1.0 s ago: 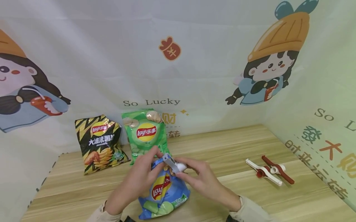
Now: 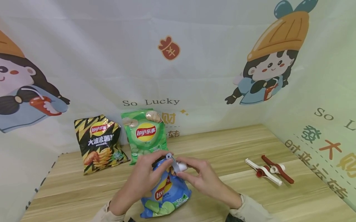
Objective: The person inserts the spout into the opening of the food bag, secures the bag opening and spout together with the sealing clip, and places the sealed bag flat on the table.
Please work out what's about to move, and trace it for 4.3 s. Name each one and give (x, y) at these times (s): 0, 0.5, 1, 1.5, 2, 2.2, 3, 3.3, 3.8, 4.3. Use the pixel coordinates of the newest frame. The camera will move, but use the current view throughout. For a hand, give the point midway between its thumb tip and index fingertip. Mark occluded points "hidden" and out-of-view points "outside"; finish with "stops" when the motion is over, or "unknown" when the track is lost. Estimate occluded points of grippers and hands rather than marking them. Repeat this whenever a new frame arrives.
blue Lay's chip bag: (165, 192) (164, 195) (163, 196) (165, 190) (173, 184) (174, 185) (192, 179) (204, 173) (209, 174) (205, 174)
gray sealing clip with white spout: (176, 165) (175, 167) (174, 166) (179, 162) (190, 160) (190, 161) (206, 154) (215, 150) (220, 153) hidden
left hand: (171, 154) (169, 158) (168, 157) (162, 149) (154, 156) (156, 161) (172, 156) (182, 153) (187, 152) (175, 151)
right hand: (172, 163) (170, 165) (169, 165) (172, 161) (180, 157) (180, 159) (195, 155) (205, 150) (210, 152) (206, 144)

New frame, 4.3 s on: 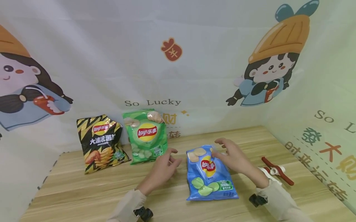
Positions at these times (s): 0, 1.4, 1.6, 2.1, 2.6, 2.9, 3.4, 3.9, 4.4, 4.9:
green Lay's chip bag: (147, 136) (147, 136) (146, 136) (147, 138) (144, 136) (143, 135) (148, 142) (154, 161) (157, 183) (161, 192)
left hand: (176, 151) (129, 139) (131, 140) (135, 143) (131, 142) (131, 140) (134, 147) (141, 161) (143, 177) (146, 186)
right hand: (207, 144) (164, 138) (163, 139) (160, 140) (159, 139) (159, 136) (166, 140) (175, 155) (178, 173) (182, 186)

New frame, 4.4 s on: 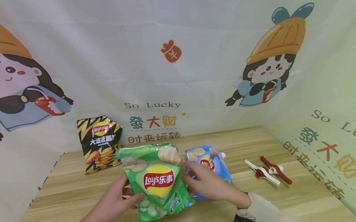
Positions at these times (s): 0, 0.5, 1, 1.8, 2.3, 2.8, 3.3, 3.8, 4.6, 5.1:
green Lay's chip bag: (157, 182) (161, 191) (160, 187) (161, 183) stops
white sealing clip: (263, 172) (263, 172) (263, 172) (263, 172) (255, 166) (255, 168) (239, 164) (213, 175) (199, 179) (194, 180)
red spout: (259, 174) (259, 174) (259, 174) (259, 174) (259, 174) (257, 174) (241, 170) (215, 184) hidden hidden
left hand: (143, 177) (146, 186) (141, 181) (141, 172) (165, 167) (182, 169) (199, 169) (198, 168) (185, 171) (179, 171)
right hand: (177, 173) (182, 186) (187, 180) (233, 152) (248, 163) (246, 169) (231, 164) (208, 175) (191, 179) (187, 178)

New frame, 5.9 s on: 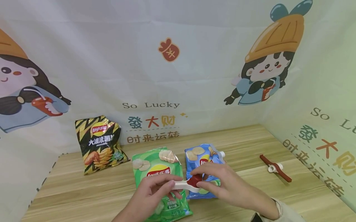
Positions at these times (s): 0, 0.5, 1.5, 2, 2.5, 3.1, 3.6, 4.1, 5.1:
white sealing clip: (188, 186) (186, 192) (188, 219) (186, 220) hidden hidden hidden hidden hidden
red spout: (195, 181) (193, 184) (194, 166) (192, 166) (192, 165) (190, 159) (184, 163) (180, 161) (177, 158)
left hand: (174, 175) (172, 175) (172, 219) unknown
right hand: (188, 176) (188, 178) (190, 160) (188, 160) (187, 159) (183, 149) (178, 154) (173, 154) (176, 152)

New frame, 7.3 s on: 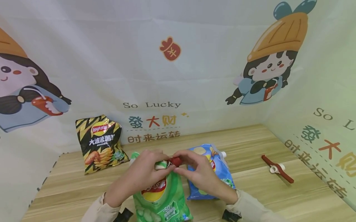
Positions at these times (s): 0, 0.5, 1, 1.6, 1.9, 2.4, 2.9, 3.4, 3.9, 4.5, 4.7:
green Lay's chip bag: (160, 190) (159, 190) (159, 188) (158, 194) (154, 196) (157, 194) (158, 194) (158, 193) (157, 193) (152, 190) (153, 190)
red spout: (176, 162) (175, 161) (175, 160) (172, 162) (169, 165) (170, 164) (172, 164) (172, 163) (171, 162) (164, 158) (164, 158)
left hand: (171, 162) (166, 157) (165, 155) (165, 158) (166, 164) (163, 163) (164, 161) (166, 159) (165, 159) (159, 155) (158, 155)
right hand: (170, 160) (168, 159) (168, 158) (166, 160) (164, 162) (166, 159) (167, 158) (168, 157) (170, 157) (183, 210) outside

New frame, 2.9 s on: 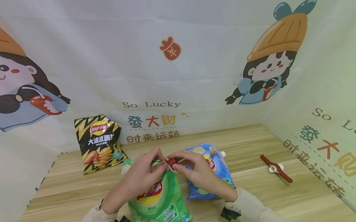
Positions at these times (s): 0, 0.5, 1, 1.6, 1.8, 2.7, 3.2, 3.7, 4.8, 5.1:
green Lay's chip bag: (157, 194) (157, 193) (157, 192) (152, 190) (153, 190) (150, 188) (149, 189) (153, 190) (156, 191) (155, 192)
white sealing clip: hidden hidden hidden hidden hidden (182, 215) (188, 186) (179, 162) (163, 158) (163, 160)
red spout: (171, 163) (172, 162) (171, 162) (163, 158) (163, 157) (160, 155) (161, 156) (162, 157) (167, 158) (167, 160)
left hand: (164, 161) (166, 158) (165, 159) (159, 155) (158, 155) (156, 153) (156, 153) (158, 155) (161, 152) (161, 153)
right hand: (167, 158) (167, 157) (169, 157) (182, 210) outside (189, 212) (193, 185) (184, 171) (167, 162) (165, 156)

